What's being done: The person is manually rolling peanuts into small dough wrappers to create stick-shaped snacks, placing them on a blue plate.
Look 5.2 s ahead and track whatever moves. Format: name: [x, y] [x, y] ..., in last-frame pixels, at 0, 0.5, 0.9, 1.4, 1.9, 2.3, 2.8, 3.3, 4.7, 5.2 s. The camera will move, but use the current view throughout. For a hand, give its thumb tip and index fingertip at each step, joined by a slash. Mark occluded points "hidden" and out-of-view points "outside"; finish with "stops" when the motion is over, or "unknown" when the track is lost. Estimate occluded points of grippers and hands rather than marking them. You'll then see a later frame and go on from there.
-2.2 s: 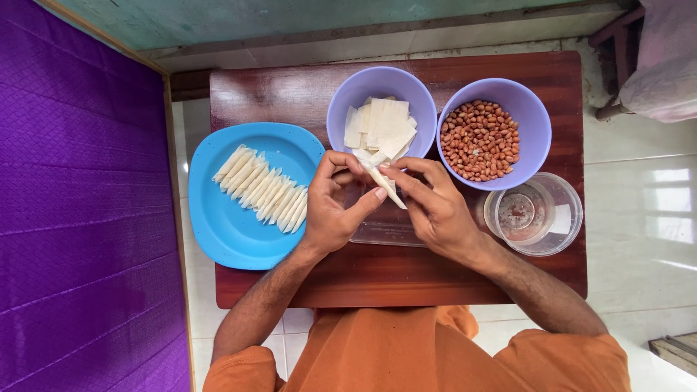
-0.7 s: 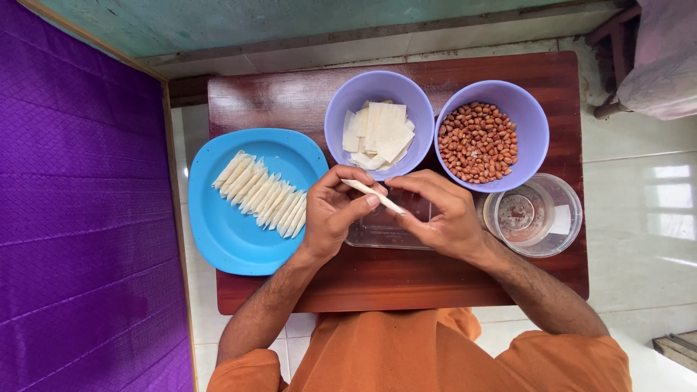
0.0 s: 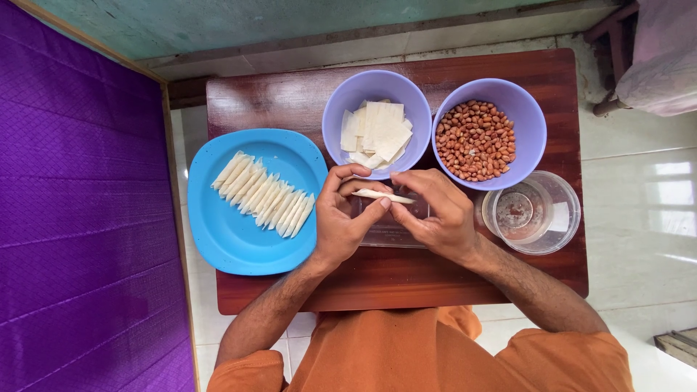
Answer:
rolled dough stick: [383, 196] [373, 194] [378, 195] [383, 199] [387, 198] [376, 204] [299, 221] [256, 236] [271, 232] [275, 232]
left hand: [392, 201]/[369, 175] [377, 198]/[359, 175] [384, 199]/[362, 173] [392, 204]/[373, 179] [394, 203]/[377, 178] [387, 205]/[374, 182] [309, 216]/[291, 192] [270, 230]/[202, 187] [269, 235]/[220, 197] [278, 237]/[251, 206]
right hand: [389, 198]/[393, 177] [396, 198]/[396, 198] [407, 188]/[398, 178] [395, 203]/[401, 182] [399, 209]/[399, 194] [412, 202]/[418, 195] [362, 213]/[355, 210] [275, 218]/[257, 192] [287, 226]/[240, 209] [297, 217]/[279, 218]

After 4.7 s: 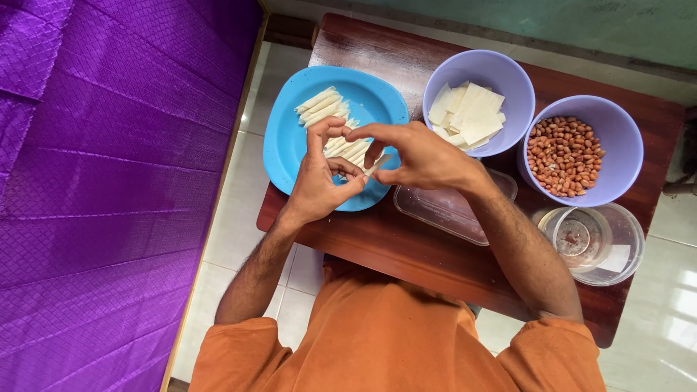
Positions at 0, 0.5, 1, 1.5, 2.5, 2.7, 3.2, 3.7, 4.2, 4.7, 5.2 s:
rolled dough stick: [372, 169] [363, 176] [360, 179] [365, 175] stops
left hand: [359, 174]/[340, 119] [358, 183]/[353, 143] [356, 183]/[356, 182] [356, 182]/[353, 182] [349, 144]/[353, 137] [334, 124]/[334, 122] [330, 126]/[327, 116] [314, 116]/[315, 109] [315, 125]/[313, 123] [357, 107]/[353, 103] [447, 103]/[456, 93]
right hand: [383, 172]/[353, 137] [381, 174]/[365, 167] [376, 177]/[371, 178] [381, 166]/[379, 166] [382, 108]/[389, 114] [386, 111]/[378, 111] [370, 128]/[363, 130] [361, 124]/[360, 127] [345, 120]/[346, 117] [380, 53]/[381, 51] [482, 130]/[476, 105]

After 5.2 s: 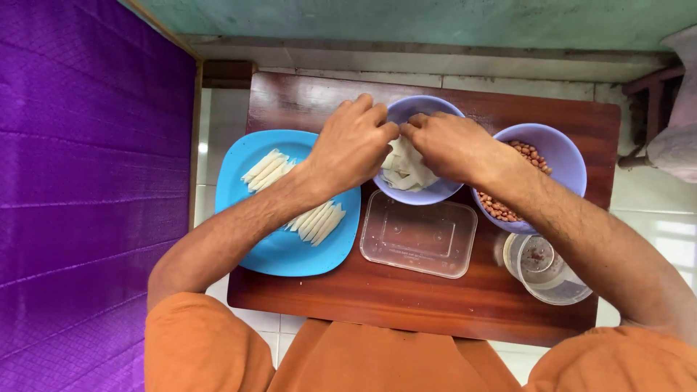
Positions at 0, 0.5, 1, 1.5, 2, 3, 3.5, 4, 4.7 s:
thin square dough wrapper: hidden hidden [414, 140] [416, 134] [441, 126] [450, 135] [457, 135] [471, 138] [465, 175]
left hand: [385, 145]/[389, 136] [386, 129]/[386, 128] [388, 128]/[390, 127] [407, 146]/[420, 126] [413, 148]/[431, 105] [463, 158]/[460, 104] [453, 151]/[448, 133] [448, 155]/[463, 123] [457, 185]/[469, 164]
right hand: [427, 158]/[415, 135] [422, 137]/[413, 129] [437, 151]/[435, 130] [427, 158]/[421, 143] [462, 132]/[454, 132] [470, 140]/[471, 132] [487, 138]/[483, 131] [508, 165]/[496, 151] [483, 172]/[489, 151]

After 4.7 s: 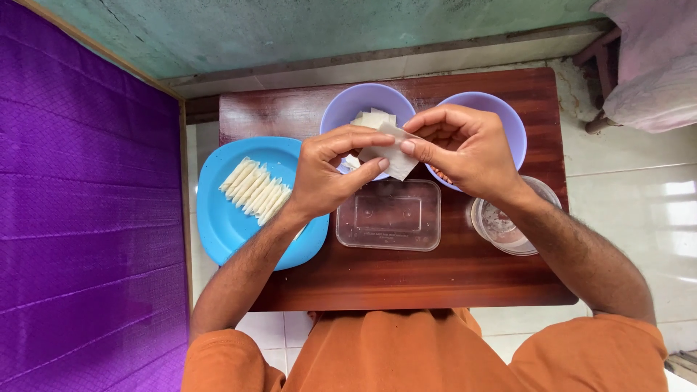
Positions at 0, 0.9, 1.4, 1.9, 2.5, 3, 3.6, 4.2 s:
thin square dough wrapper: [392, 151] [403, 182] [392, 188] [397, 206] [414, 185] stops
left hand: [386, 161]/[389, 140] [404, 202]/[396, 162] [380, 184]/[376, 180] [399, 200]/[393, 190] [394, 176]/[391, 176] [414, 190]/[409, 179] [392, 185]/[384, 182] [404, 208]/[399, 173]
right hand: [409, 146]/[410, 127] [404, 177]/[403, 139] [410, 181]/[404, 159] [399, 198]/[395, 168] [428, 174]/[426, 136] [420, 190]/[427, 140] [419, 193]/[428, 147] [420, 192]/[426, 150]

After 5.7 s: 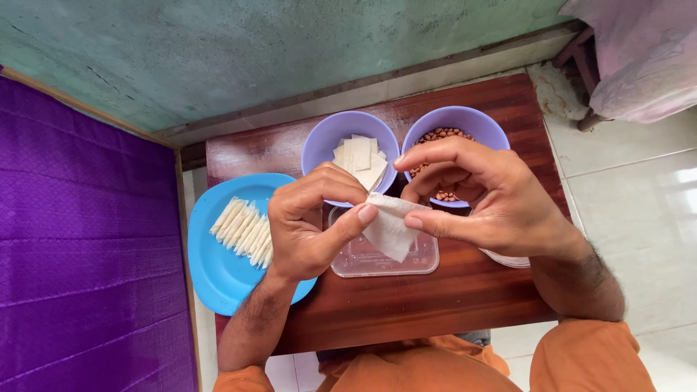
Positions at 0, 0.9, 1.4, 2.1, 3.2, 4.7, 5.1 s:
thin square dough wrapper: [392, 225] [388, 207] [398, 222] [384, 209] [383, 192] [387, 205] [390, 200]
left hand: [371, 215]/[365, 212] [369, 205]/[364, 202] [377, 239]/[376, 207] [363, 207]/[356, 206] [351, 198]/[344, 200] [384, 217]/[377, 208] [377, 207]/[375, 202]
right hand: [415, 228]/[403, 167] [402, 220]/[399, 164] [419, 207]/[428, 144] [407, 222]/[398, 153] [414, 199]/[422, 131] [399, 211]/[400, 143] [394, 215]/[403, 138]

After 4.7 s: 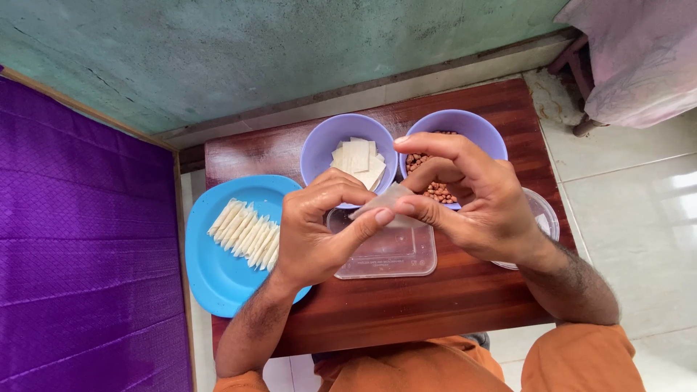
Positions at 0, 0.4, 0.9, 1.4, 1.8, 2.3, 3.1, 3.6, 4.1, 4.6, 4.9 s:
thin square dough wrapper: [390, 206] [393, 201] [394, 206] [394, 194] [395, 205] [380, 193] [378, 255] [382, 247] [381, 245] [379, 250] [379, 250]
left hand: [386, 218]/[379, 209] [379, 208]/[377, 203] [390, 212]/[378, 207] [369, 196]/[376, 200] [395, 213]/[383, 204] [359, 192]/[373, 191] [374, 261]/[375, 232] [380, 259]/[385, 243] [383, 260]/[385, 244] [428, 186]/[436, 155] [419, 175]/[426, 154]
right hand: [402, 213]/[404, 145] [396, 216]/[407, 139] [401, 197]/[396, 144] [416, 181]/[412, 131] [401, 190]/[395, 142] [408, 194]/[394, 149] [391, 246]/[371, 221] [391, 242]/[377, 220] [404, 247]/[391, 224] [463, 187]/[444, 154] [452, 182]/[445, 154]

